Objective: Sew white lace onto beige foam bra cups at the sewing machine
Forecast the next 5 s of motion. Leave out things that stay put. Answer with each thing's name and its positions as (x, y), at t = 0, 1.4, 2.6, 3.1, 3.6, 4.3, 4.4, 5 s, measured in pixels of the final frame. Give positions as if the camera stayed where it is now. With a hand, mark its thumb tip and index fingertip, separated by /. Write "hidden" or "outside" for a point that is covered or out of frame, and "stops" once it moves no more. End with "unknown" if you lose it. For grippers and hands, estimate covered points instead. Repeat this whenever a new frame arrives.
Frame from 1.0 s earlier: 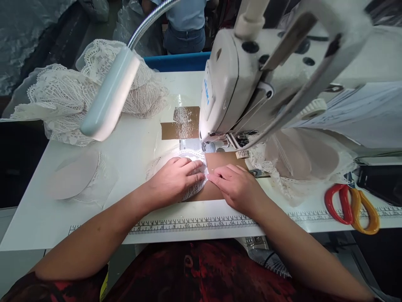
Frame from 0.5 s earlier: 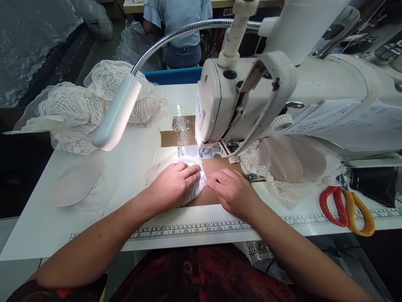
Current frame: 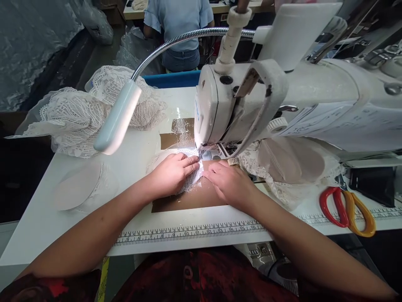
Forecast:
beige foam bra cup with white lace: (181, 170) (178, 163) (182, 179) (183, 177) (182, 173) (182, 168) (181, 168) (180, 161)
left hand: (187, 174)/(199, 165) (188, 165)/(192, 158) (198, 174)/(200, 168) (198, 174)/(202, 163) (196, 175)/(195, 174) (195, 171)/(200, 165) (195, 170)/(200, 165) (194, 168)/(199, 160)
right hand: (213, 179)/(206, 179) (214, 170)/(201, 162) (212, 174)/(202, 171) (213, 172)/(202, 169) (211, 179)/(200, 174) (212, 172)/(201, 167) stops

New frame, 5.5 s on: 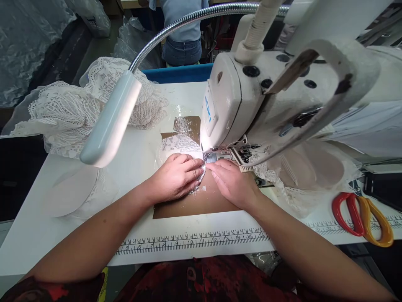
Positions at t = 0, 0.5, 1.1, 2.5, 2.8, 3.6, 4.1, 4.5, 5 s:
beige foam bra cup with white lace: (183, 161) (182, 161) (183, 158) (183, 153) (182, 152) (180, 148) (170, 143) (160, 142) (158, 140)
beige foam bra cup with white lace: (75, 191) (75, 191) (75, 191) (75, 191) (75, 191) (75, 191) (75, 191) (75, 191) (115, 210)
left hand: (199, 182)/(205, 172) (200, 179)/(205, 169) (198, 176)/(197, 174) (200, 175)/(202, 171) (201, 181)/(205, 174) (198, 172)/(204, 164) (186, 157)/(189, 149) (145, 157)/(141, 138) (91, 215)/(87, 220)
right hand: (216, 173)/(205, 166) (217, 174)/(204, 166) (217, 174)/(205, 167) (215, 174)/(204, 167) (216, 169)/(206, 162) (216, 174)/(203, 165) (214, 174)/(205, 170) (212, 178)/(205, 172) (209, 185)/(202, 176)

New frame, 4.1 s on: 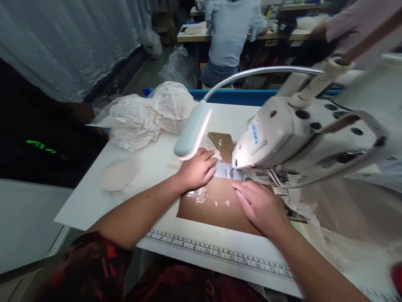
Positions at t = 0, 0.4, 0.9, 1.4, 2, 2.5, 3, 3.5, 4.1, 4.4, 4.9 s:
beige foam bra cup with white lace: (200, 153) (193, 150) (192, 147) stops
beige foam bra cup with white lace: (119, 175) (119, 175) (146, 198) (216, 217) (209, 214) (213, 211) (210, 216) (217, 209) (215, 199) (214, 194) (211, 194)
left hand: (215, 168)/(219, 162) (184, 160)/(184, 144) (136, 195)/(129, 198) (204, 225)/(205, 208) (194, 216)/(191, 212) (191, 217)/(187, 209) (191, 217)/(199, 209) (214, 208)/(226, 199) (217, 192)/(232, 179) (217, 189)/(232, 176) (227, 190)/(231, 186)
right hand: (241, 191)/(232, 184) (239, 194)/(231, 186) (236, 199)/(229, 189) (234, 214)/(235, 217) (216, 233)/(207, 217) (204, 243)/(193, 222) (231, 220)/(221, 209) (230, 219)/(232, 220) (236, 194)/(231, 183) (235, 192)/(232, 181) (243, 188)/(234, 185)

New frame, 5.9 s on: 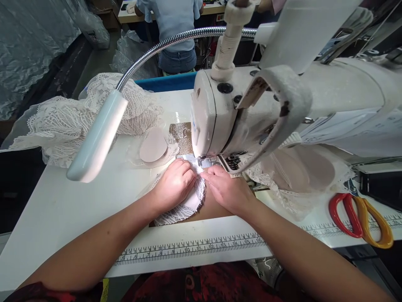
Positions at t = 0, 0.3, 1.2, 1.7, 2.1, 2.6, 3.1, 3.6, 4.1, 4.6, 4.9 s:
beige foam bra cup with white lace: (183, 192) (180, 190) (180, 185) (180, 180) (179, 174) (177, 171) stops
left hand: (198, 175)/(194, 181) (195, 170)/(192, 175) (193, 179)/(201, 173) (193, 178)/(201, 174) (193, 176)/(201, 167) (192, 181)/(198, 171) (192, 184)/(200, 174) (193, 181)/(200, 172) (192, 189)/(192, 182) (191, 187)/(187, 188) (192, 192)/(188, 188)
right hand: (212, 178)/(201, 176) (211, 176)/(202, 174) (211, 177)/(201, 173) (210, 178)/(200, 175) (207, 178)/(197, 172) (210, 176)/(201, 171) (210, 180)/(199, 172) (210, 179)/(199, 172) (211, 184)/(203, 181) (208, 189)/(202, 187) (208, 189)/(202, 187)

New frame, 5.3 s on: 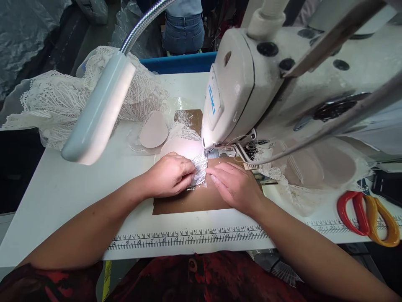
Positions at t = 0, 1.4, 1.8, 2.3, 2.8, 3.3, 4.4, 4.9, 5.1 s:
left hand: (193, 176)/(191, 179) (202, 178)/(207, 165) (201, 178)/(206, 164) (200, 178)/(205, 164) (197, 181)/(203, 178) (195, 181)/(203, 179) (199, 173)/(206, 164) stops
right hand: (217, 177)/(205, 171) (215, 185)/(203, 180) (215, 183)/(204, 179) (214, 183)/(204, 175) (211, 189)/(205, 186) (212, 189)/(206, 188) (217, 185)/(209, 183) (218, 182)/(209, 181) (218, 179)/(209, 177)

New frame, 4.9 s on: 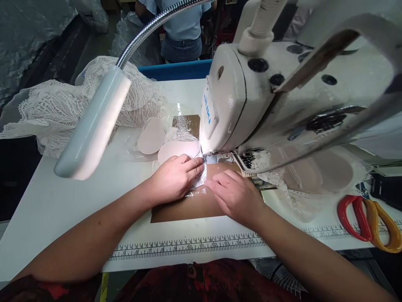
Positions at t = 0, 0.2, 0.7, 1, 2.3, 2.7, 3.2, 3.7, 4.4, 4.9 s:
beige foam bra cup with white lace: (182, 163) (182, 161) (180, 158) (179, 154) (183, 175) (180, 175) (180, 174) (179, 174) (177, 167) (175, 158)
left hand: (197, 177)/(204, 167) (196, 177)/(204, 168) (193, 177)/(204, 168) (192, 172)/(203, 164) (199, 188)/(199, 183) (200, 191)/(200, 184) (199, 188)/(204, 178) (198, 184)/(203, 175) (197, 180)/(204, 170) (194, 179)/(205, 171)
right hand: (217, 188)/(208, 187) (216, 185)/(207, 183) (218, 179)/(206, 172) (221, 175)/(206, 166) (220, 181)/(211, 175) (215, 188)/(210, 186) (214, 190)/(212, 190) (213, 189)/(212, 190) (214, 185)/(210, 185) (213, 183)/(206, 178)

